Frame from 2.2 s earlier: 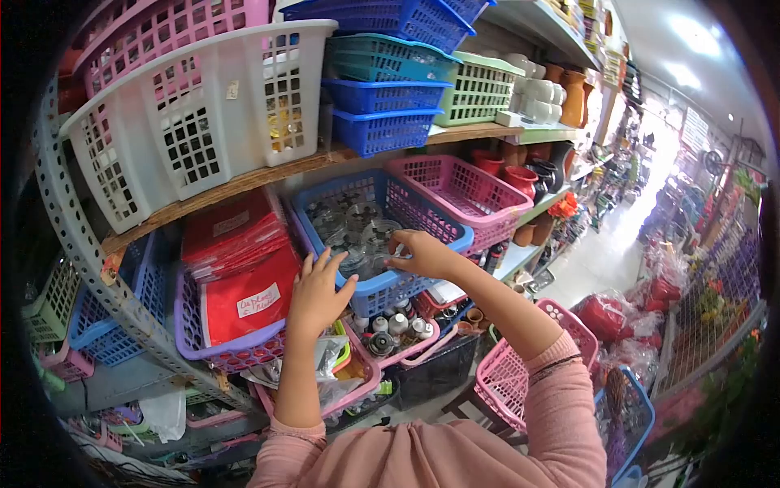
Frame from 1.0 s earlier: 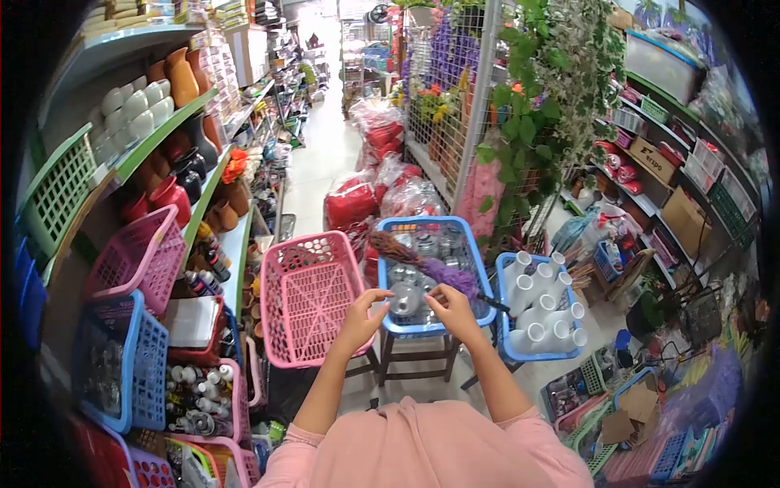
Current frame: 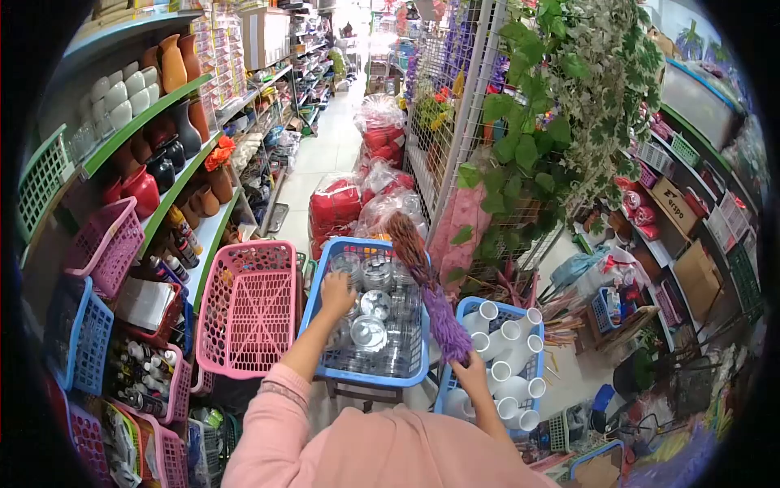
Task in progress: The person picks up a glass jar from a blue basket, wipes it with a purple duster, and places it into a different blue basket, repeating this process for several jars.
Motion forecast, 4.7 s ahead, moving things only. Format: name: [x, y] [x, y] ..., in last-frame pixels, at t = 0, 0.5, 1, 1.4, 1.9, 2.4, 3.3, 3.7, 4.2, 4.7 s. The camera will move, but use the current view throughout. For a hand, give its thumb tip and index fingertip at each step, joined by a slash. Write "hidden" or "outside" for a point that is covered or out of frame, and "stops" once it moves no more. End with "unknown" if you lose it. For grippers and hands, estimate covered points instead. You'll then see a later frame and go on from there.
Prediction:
purple and brown feather duster: [433, 293] [455, 306] [430, 301] [401, 315] [395, 332] [403, 335] [407, 341] [410, 347] [429, 337] [416, 352]
clear glass jar: [338, 284] [348, 267] [353, 277] [334, 285] [326, 284] [324, 288] [341, 293] [347, 293] [348, 296] [345, 299]
left hand: [355, 292]/[350, 277] [357, 281]/[341, 251] [362, 295]/[340, 265] [315, 280]/[337, 268] [302, 276]/[326, 269] [300, 282]/[327, 278] [312, 286]/[339, 277] [318, 287]/[351, 277] [330, 292]/[358, 287] [320, 298]/[344, 290]
right hand: [450, 360]/[456, 347] [467, 371]/[471, 362] [456, 360]/[458, 358] [451, 370]/[449, 367] [457, 379]/[462, 371] [458, 383]/[469, 379] [458, 390]/[467, 384] [463, 393]/[472, 387] [481, 388]/[490, 382] [469, 399]/[476, 388]

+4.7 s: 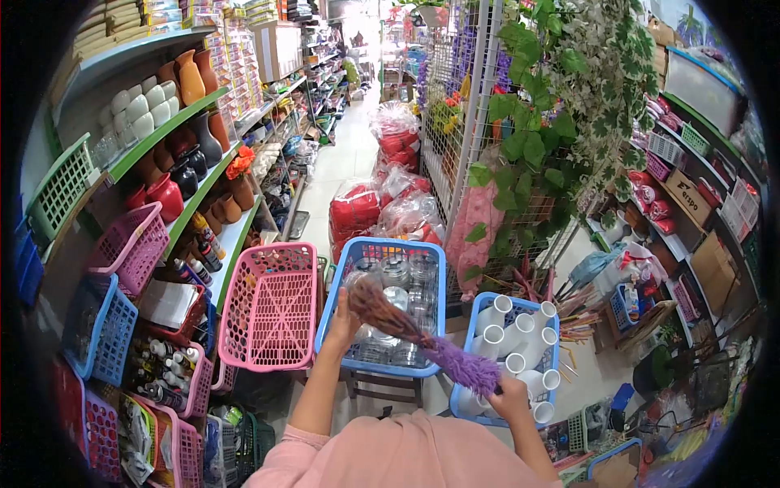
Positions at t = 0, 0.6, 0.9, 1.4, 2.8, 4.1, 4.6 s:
purple and brown feather duster: [431, 344] [441, 331] [447, 332] [461, 311] [428, 330] [408, 328] [406, 338]
clear glass jar: [362, 290] [362, 292] [368, 292] [361, 287] [361, 281] [342, 254] [343, 260]
left hand: [339, 288]/[362, 283] [346, 291]/[367, 288] [352, 291]/[371, 292] [358, 289]/[359, 283] [347, 283]/[379, 277] [325, 256]/[344, 247] [348, 267]/[356, 250]
right hand: [482, 388]/[489, 377] [489, 379]/[498, 373] [496, 380]/[507, 372] [492, 373]/[500, 364] [431, 401]/[444, 400] [414, 393]/[426, 387] [421, 398]/[435, 391]

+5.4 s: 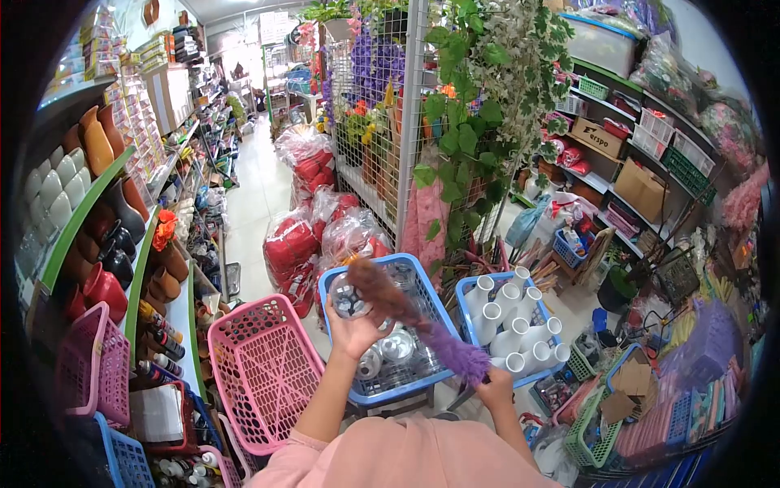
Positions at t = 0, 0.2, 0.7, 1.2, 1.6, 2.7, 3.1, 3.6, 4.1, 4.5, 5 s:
purple and brown feather duster: [428, 329] [427, 330] [425, 330] [386, 329] [396, 337] stops
clear glass jar: [350, 296] [345, 297] [328, 305] [294, 332] [294, 376] hidden hidden hidden hidden hidden hidden
left hand: [330, 296]/[368, 289] [323, 298]/[362, 289] [303, 306]/[345, 299] [273, 334]/[308, 326] [275, 384]/[295, 367] unknown
right hand: [468, 375]/[477, 368] [470, 371]/[478, 364] [471, 367]/[479, 359] [422, 356]/[436, 345] [353, 384]/[344, 344] outside/[106, 458] unknown

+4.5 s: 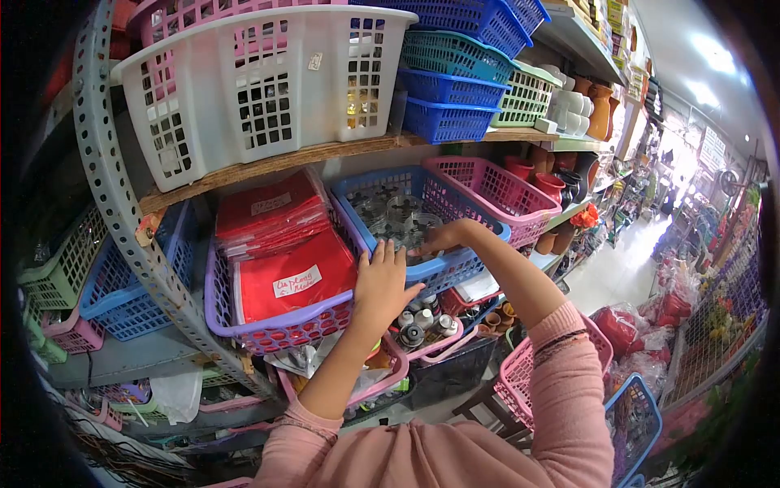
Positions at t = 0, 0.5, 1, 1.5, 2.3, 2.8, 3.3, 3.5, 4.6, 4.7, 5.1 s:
purple and brown feather duster: [622, 445] [622, 445] [622, 445] [622, 445] [617, 437] [655, 470] outside outside [625, 485] [626, 483] [605, 474]
clear glass jar: [416, 243] [415, 248] [419, 238] [465, 240] hidden hidden hidden hidden hidden hidden hidden
clear glass jar: hidden hidden hidden hidden hidden hidden [625, 447] [625, 445] [640, 437] [642, 437] [639, 420]
right hand: [410, 259]/[426, 255] [403, 262]/[416, 266] [414, 248]/[428, 241] [563, 314]/[566, 320] [603, 487]/outside outside outside outside outside outside outside

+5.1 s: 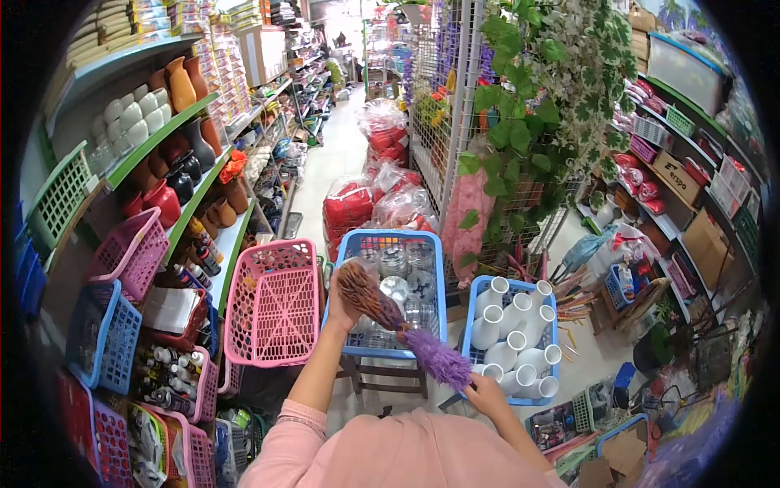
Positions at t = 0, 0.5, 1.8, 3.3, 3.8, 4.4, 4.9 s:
purple and brown feather duster: [407, 333] [418, 342] [431, 332] [429, 330] [411, 354] [419, 342] [422, 335]
clear glass jar: [355, 278] [346, 305] [355, 305] [359, 311] [323, 301] [345, 302] [354, 302]
left hand: [334, 270]/[359, 265] [331, 296]/[352, 284] [343, 294]/[348, 281] [349, 314]/[359, 287] [301, 298]/[318, 278] [331, 295]/[345, 286] [354, 301]/[348, 292]
right hand: [463, 384]/[463, 376] [476, 389]/[478, 383] [480, 385]/[481, 377] [472, 384]/[478, 380] [464, 396]/[471, 393] [469, 390]/[475, 383] [470, 387]/[476, 380]

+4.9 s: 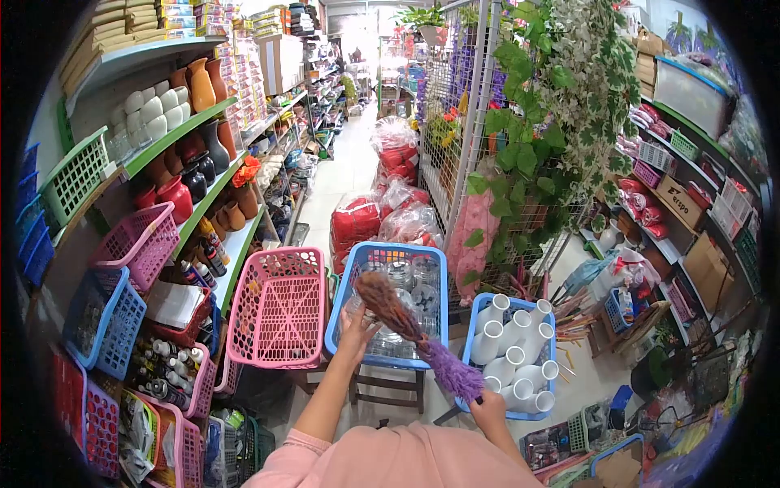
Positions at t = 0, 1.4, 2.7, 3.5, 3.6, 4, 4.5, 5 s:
purple and brown feather duster: [424, 344] [410, 337] [410, 302] [379, 301] stops
clear glass jar: [361, 309] [363, 324] [349, 323] [273, 343] [258, 346] [167, 358] [86, 298] [106, 313]
left hand: [361, 307]/[355, 299] [347, 313]/[388, 313] [323, 323]/[367, 321] [254, 346]/[271, 334] [244, 351]/[251, 340] [162, 363]/[160, 344] [87, 329]/[88, 329] [94, 334]/[99, 348]
right hand: [468, 397]/[474, 391] [454, 387]/[458, 381] [452, 353]/[459, 351] [320, 354]/[323, 327] [281, 361]/[278, 330] [180, 355]/[162, 341] [94, 291]/[83, 274] [115, 310]/[116, 307]

